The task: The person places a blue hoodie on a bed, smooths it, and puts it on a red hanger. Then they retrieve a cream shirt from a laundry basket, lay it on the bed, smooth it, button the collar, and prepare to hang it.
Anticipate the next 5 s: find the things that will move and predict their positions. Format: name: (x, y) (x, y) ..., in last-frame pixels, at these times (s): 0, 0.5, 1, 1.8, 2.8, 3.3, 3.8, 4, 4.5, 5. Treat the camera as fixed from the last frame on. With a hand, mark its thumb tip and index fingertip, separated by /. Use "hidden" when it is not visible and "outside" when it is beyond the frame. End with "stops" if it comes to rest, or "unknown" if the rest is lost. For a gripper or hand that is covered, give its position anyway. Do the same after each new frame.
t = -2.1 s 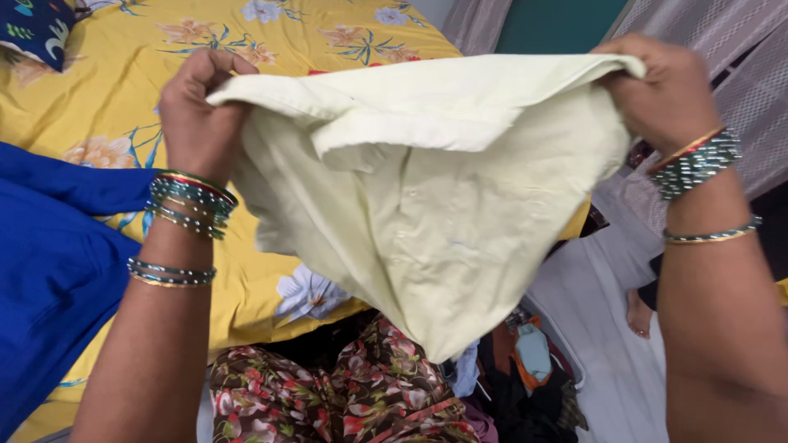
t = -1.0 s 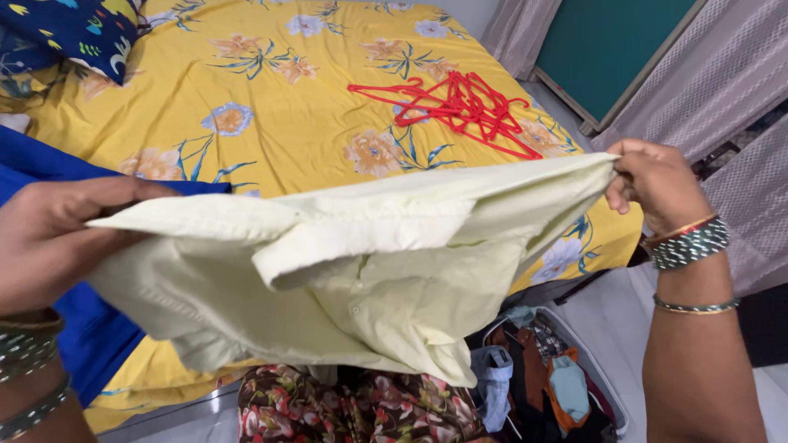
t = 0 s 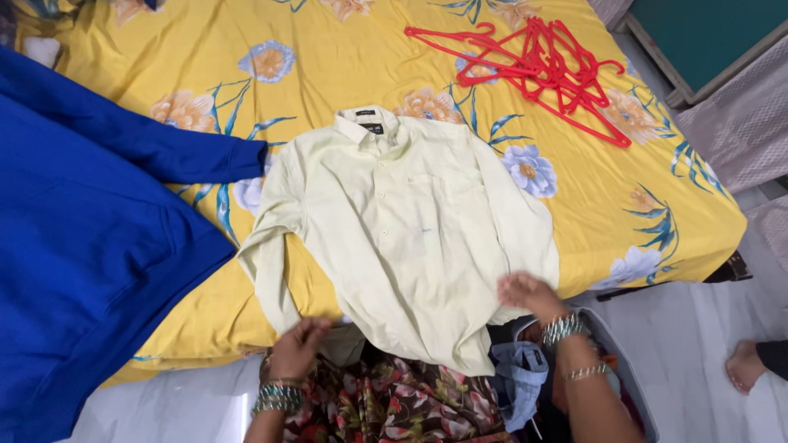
cream button-up shirt: (400, 234) (409, 234) (414, 246) (401, 279) (407, 311) (405, 285) (399, 276) (398, 280) (382, 271) (386, 253)
left hand: (324, 323)/(324, 322) (387, 310)/(379, 317) (287, 303)/(300, 298) (273, 407)/(271, 398) (261, 439)/(265, 407) (290, 354)/(277, 335) (389, 299)/(379, 266) (349, 285)/(329, 254) (374, 265)/(362, 238) (332, 246)/(315, 218)
right hand: (505, 281)/(500, 279) (489, 307)/(499, 294) (557, 270)/(536, 262) (526, 382)/(519, 363) (562, 399)/(553, 383) (531, 355)/(536, 347) (423, 289)/(425, 262) (458, 274)/(471, 246) (396, 266)/(398, 239) (466, 216)/(471, 200)

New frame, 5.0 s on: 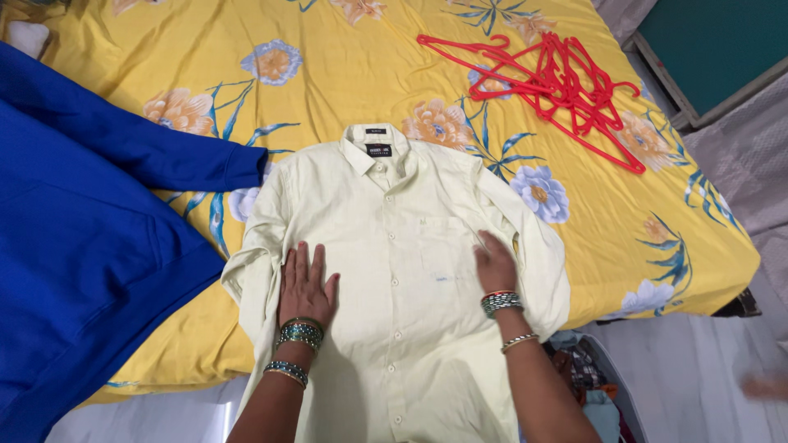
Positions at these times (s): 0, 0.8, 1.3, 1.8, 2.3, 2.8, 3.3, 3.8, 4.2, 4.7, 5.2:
cream button-up shirt: (392, 283) (410, 283) (401, 288) (393, 295) (400, 291) (409, 265) (401, 255) (401, 276) (425, 286) (423, 287) (429, 316)
left hand: (335, 276)/(318, 245) (243, 299)/(233, 287) (227, 245)/(223, 236) (213, 255)/(198, 225) (350, 278)/(334, 247) (341, 265)/(334, 235) (340, 269)/(334, 240) (343, 274)/(334, 242) (331, 291)/(314, 259) (314, 422)/(269, 382) outside/(272, 441)
right hand: (476, 246)/(482, 229) (548, 207)/(563, 183) (445, 264)/(467, 237) (445, 265)/(468, 237) (451, 244)/(463, 235) (400, 177)/(394, 139) (398, 138)/(402, 117) (438, 266)/(448, 237) (515, 273)/(534, 251) (534, 369)/(532, 360) outside/(531, 411)

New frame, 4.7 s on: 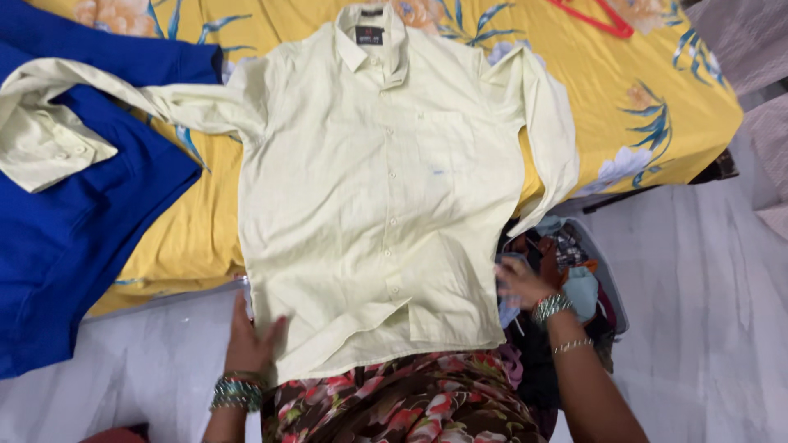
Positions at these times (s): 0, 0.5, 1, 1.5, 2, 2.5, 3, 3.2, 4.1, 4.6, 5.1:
cream button-up shirt: (382, 191) (387, 217) (403, 225) (396, 223) (395, 219) (379, 184) (373, 143) (371, 134) (345, 103) (347, 108) (364, 115)
left hand: (283, 317)/(237, 286) (265, 375)/(249, 338) (417, 401)/(420, 387) (285, 307)/(258, 295) (258, 335)/(247, 322) (282, 168)/(285, 165) (276, 72)/(253, 45) (247, 46)/(227, 31) (310, 194)/(289, 160) (325, 231)/(313, 195) (290, 256)/(281, 258)
right hand: (498, 266)/(499, 260) (493, 327)/(495, 303) (548, 351)/(545, 332) (510, 301)/(517, 292) (526, 326)/(525, 322) (478, 177)/(477, 166) (467, 71)/(480, 49) (475, 39)/(482, 35) (457, 151)/(468, 124) (394, 220)/(393, 188) (509, 179)/(539, 172)

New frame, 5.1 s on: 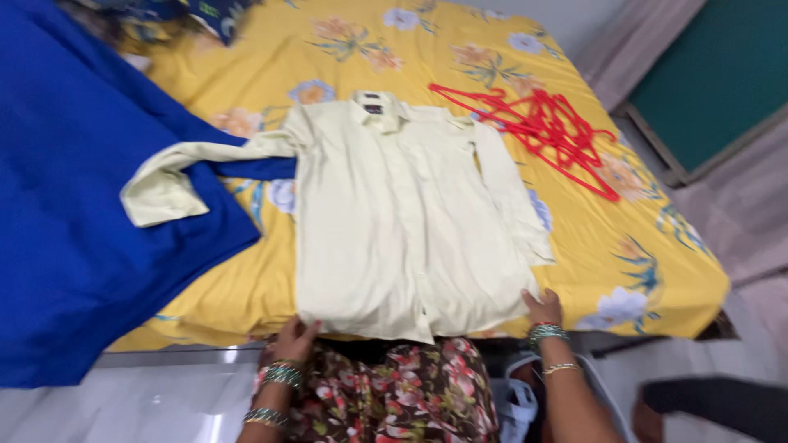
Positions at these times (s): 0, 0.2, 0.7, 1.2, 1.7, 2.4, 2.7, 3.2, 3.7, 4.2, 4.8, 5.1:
cream button-up shirt: (404, 215) (402, 219) (398, 223) (385, 249) (381, 249) (381, 255) (378, 258) (383, 259) (380, 278) (386, 264) (381, 260) (378, 257)
left hand: (316, 323)/(306, 325) (323, 314)/(314, 318) (287, 321)/(292, 313) (259, 352)/(264, 334) (277, 351)/(266, 359) (279, 331)/(271, 334) (258, 360)/(253, 352) (278, 309)/(274, 306) (251, 351)/(239, 355) (386, 277)/(373, 252) (325, 244)/(307, 219) (326, 248)/(311, 224)
right hand: (517, 285)/(543, 283) (512, 286)/(520, 298) (543, 311)/(547, 310) (528, 357)/(518, 353) (499, 367)/(495, 367) (493, 353)/(485, 348) (504, 369)/(497, 365) (479, 321)/(483, 323) (498, 375)/(494, 380) (420, 277)/(416, 264) (439, 247)/(455, 230) (388, 236)/(388, 218)

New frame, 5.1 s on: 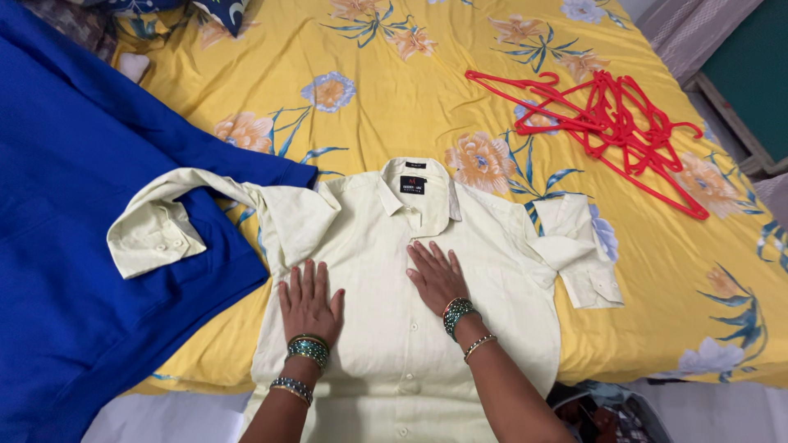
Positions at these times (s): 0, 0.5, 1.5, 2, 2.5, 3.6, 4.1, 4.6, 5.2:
left hand: (340, 292)/(322, 264) (410, 241)/(404, 234) (410, 242)/(407, 240) (409, 244)/(403, 237) (410, 248)/(398, 241) (410, 247)/(397, 242) (410, 249)/(397, 241) (411, 248)/(406, 232) (402, 239)/(397, 235)
right hand: (412, 273)/(412, 249) (422, 254)/(417, 240) (417, 247)/(419, 241) (416, 248)/(420, 245) (417, 249)/(418, 244) (417, 250)/(421, 247) (417, 251)/(417, 248) (418, 246)/(422, 243) (425, 242)/(431, 243)

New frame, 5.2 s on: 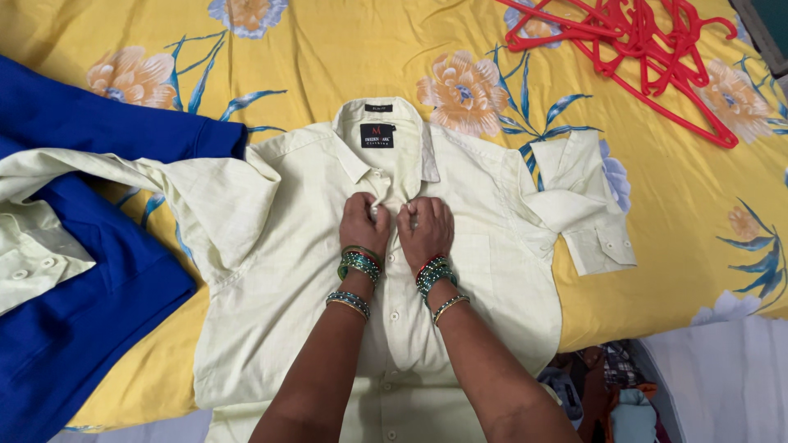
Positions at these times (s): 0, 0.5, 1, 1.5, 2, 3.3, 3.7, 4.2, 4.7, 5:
cream button-up shirt: (388, 276) (389, 280) (388, 292) (393, 308) (400, 302) (395, 301) (394, 318) (394, 303) (393, 304) (397, 293)
left hand: (378, 206)/(372, 201) (337, 216)/(330, 210) (378, 287)/(361, 251) (314, 372)/(298, 341) (65, 283)/(32, 277) (91, 294)/(90, 267) (20, 310)/(39, 297) (55, 307)/(42, 276) outside outside
right hand: (406, 207)/(414, 210) (426, 213)/(416, 196) (405, 261)/(423, 226) (427, 285)/(446, 250) (433, 287)/(451, 251) stops

